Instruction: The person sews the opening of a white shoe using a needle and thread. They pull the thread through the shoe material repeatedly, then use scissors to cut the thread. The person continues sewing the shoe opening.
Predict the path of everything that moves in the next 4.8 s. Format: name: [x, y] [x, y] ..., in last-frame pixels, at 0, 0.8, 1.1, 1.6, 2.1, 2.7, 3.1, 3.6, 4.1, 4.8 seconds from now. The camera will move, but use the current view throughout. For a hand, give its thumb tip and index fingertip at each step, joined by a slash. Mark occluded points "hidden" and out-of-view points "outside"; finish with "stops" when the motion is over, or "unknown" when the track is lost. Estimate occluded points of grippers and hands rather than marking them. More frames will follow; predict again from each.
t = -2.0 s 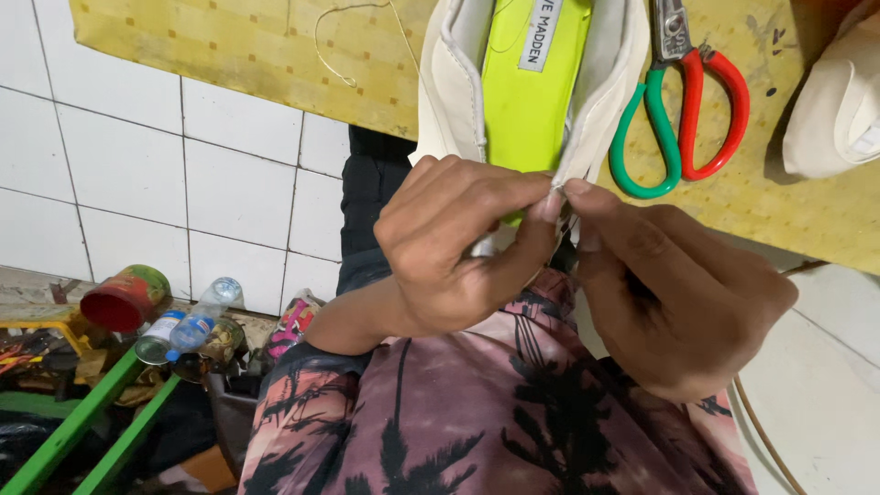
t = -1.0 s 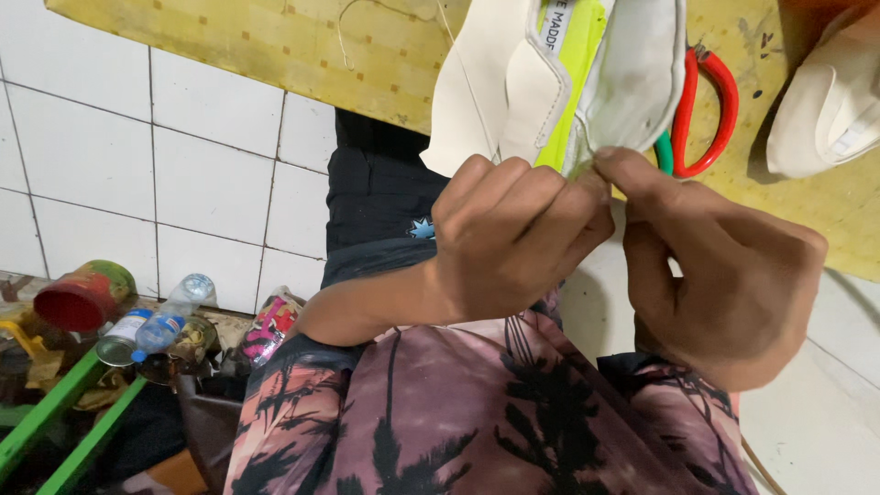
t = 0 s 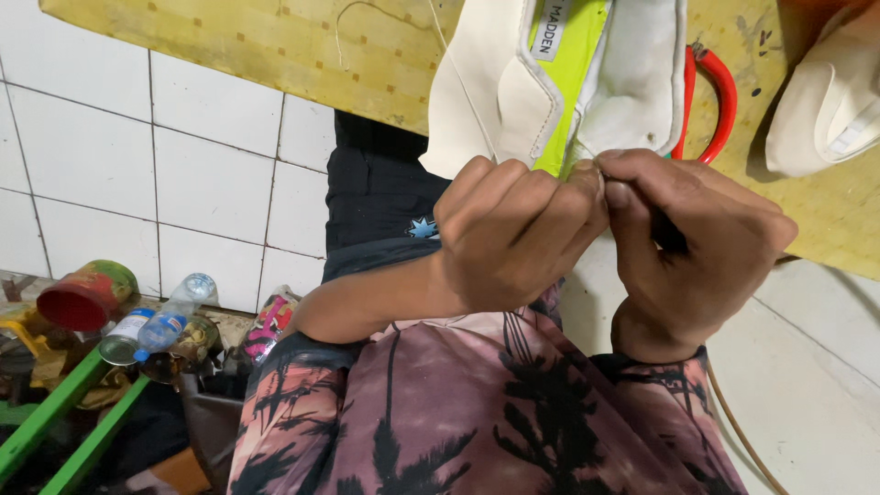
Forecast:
white shoe with neon green insole: [557, 89] [558, 88] [562, 91] [574, 92] [590, 96] [603, 93] [629, 104] [606, 92] [600, 93] [605, 88]
needle with thin white thread: [600, 173] [613, 180] [615, 179] [636, 191] [608, 185] [641, 177] [678, 178] [623, 189] [618, 182] [623, 180]
left hand: [603, 179]/[588, 183] [590, 179]/[594, 197] [576, 172]/[610, 172] [602, 175]/[605, 173] [651, 185]/[604, 192] [632, 185]/[607, 188] [571, 174]/[555, 234] [597, 178]/[621, 169] [617, 178]/[618, 172] [617, 179]/[618, 156]
right hand: [623, 165]/[600, 169] [616, 183]/[613, 179] [628, 180]/[624, 184] [661, 196]/[648, 214] [630, 234]/[637, 221] [614, 246]/[629, 189] [777, 197]/[779, 178] [622, 212]/[611, 214] [643, 188]/[624, 185] [634, 203]/[610, 195]

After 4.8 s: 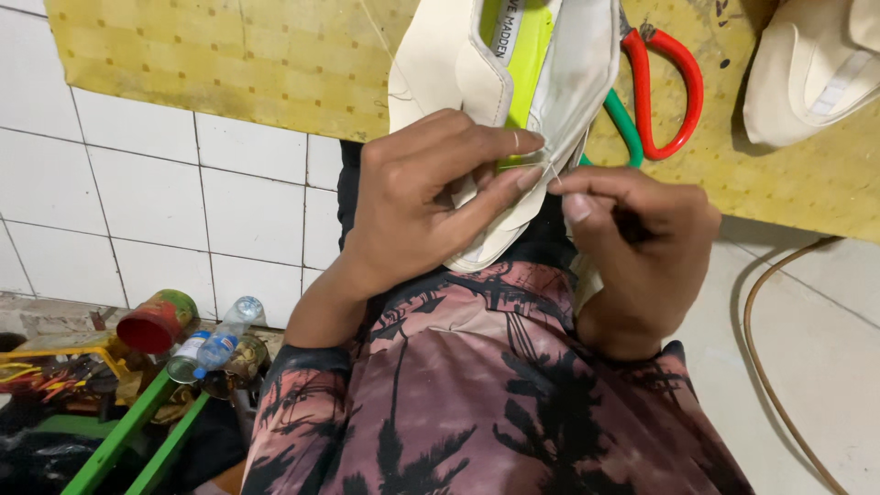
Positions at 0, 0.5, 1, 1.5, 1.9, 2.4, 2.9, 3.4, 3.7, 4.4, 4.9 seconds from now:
needle with thin white thread: [553, 170] [509, 175] [495, 174] [495, 180] [502, 176] [505, 176] [505, 176] [527, 170] [541, 173] [548, 187] [545, 166]
left hand: [537, 169]/[534, 147] [530, 151]/[518, 162] [522, 141]/[506, 170] [496, 145]/[507, 157] [512, 160]/[511, 160] [515, 164]/[514, 156] [514, 164]/[514, 153] [525, 171]/[525, 149] [463, 144]/[454, 166] [539, 184]/[519, 161] [538, 175]/[497, 126]
right hand: [572, 191]/[555, 187] [511, 219]/[499, 200] [518, 203]/[482, 203] [516, 205]/[478, 201] [517, 206]/[478, 201] [507, 202]/[479, 203] [509, 203]/[482, 201] [556, 219]/[546, 189] [672, 158]/[702, 114] [569, 229]/[562, 205] [572, 181]/[562, 171]

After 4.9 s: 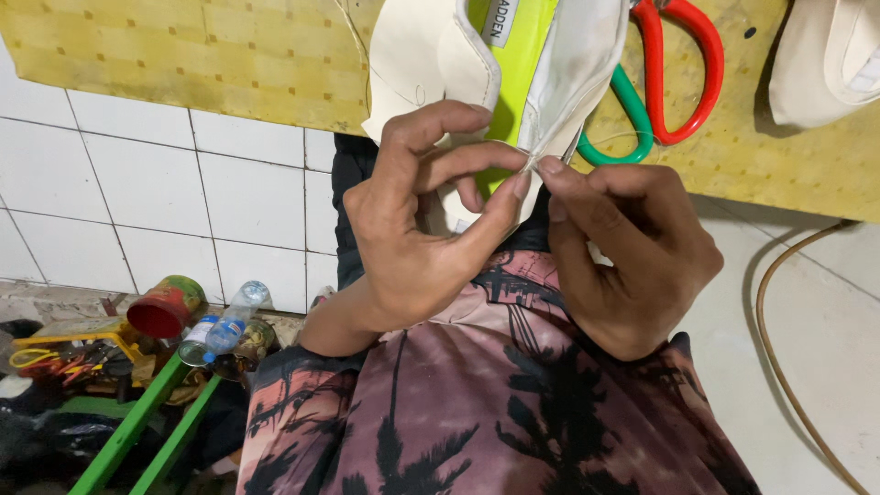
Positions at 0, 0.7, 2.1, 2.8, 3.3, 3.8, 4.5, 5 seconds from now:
white shoe with neon green insole: [503, 80] [504, 81] [492, 86] stops
needle with thin white thread: [533, 164] [534, 161] [528, 166] [517, 169] [529, 175] [551, 185] [548, 177] [562, 175]
left hand: [526, 174]/[477, 123] [525, 175]/[470, 123] [527, 188]/[485, 175] [518, 183]/[463, 145] [512, 179]/[511, 138] [496, 236]/[499, 256] [525, 189]/[532, 155] [535, 187]/[526, 177]
right hand: [566, 177]/[553, 169] [573, 179]/[554, 170] [576, 178]/[540, 163] [553, 161]/[536, 159] [544, 171]/[562, 155] [568, 184]/[564, 186] [570, 166]/[570, 189] [625, 221]/[631, 246]

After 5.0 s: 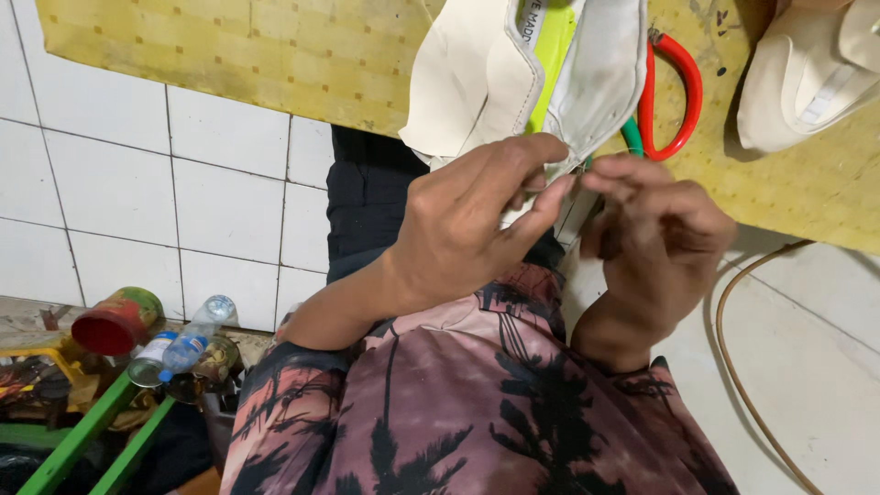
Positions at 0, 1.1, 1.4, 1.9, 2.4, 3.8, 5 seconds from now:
white shoe with neon green insole: [532, 80] [533, 80] [533, 82] [537, 82] [561, 84] [445, 89] [468, 97]
needle with thin white thread: [580, 170] [598, 173] [607, 181] [619, 200] [592, 161] [441, 188] [466, 170]
left hand: [568, 172]/[562, 161] [582, 181]/[577, 176] [580, 176]/[573, 174] [555, 205]/[517, 227] [603, 146]/[597, 140] [417, 154]/[410, 199] [462, 170]/[455, 165]
right hand: [637, 211]/[642, 234] [604, 169]/[604, 170] [606, 191]/[609, 190] [727, 223]/[720, 219] [585, 173]/[603, 151] [486, 217]/[474, 221] [514, 200]/[504, 205]

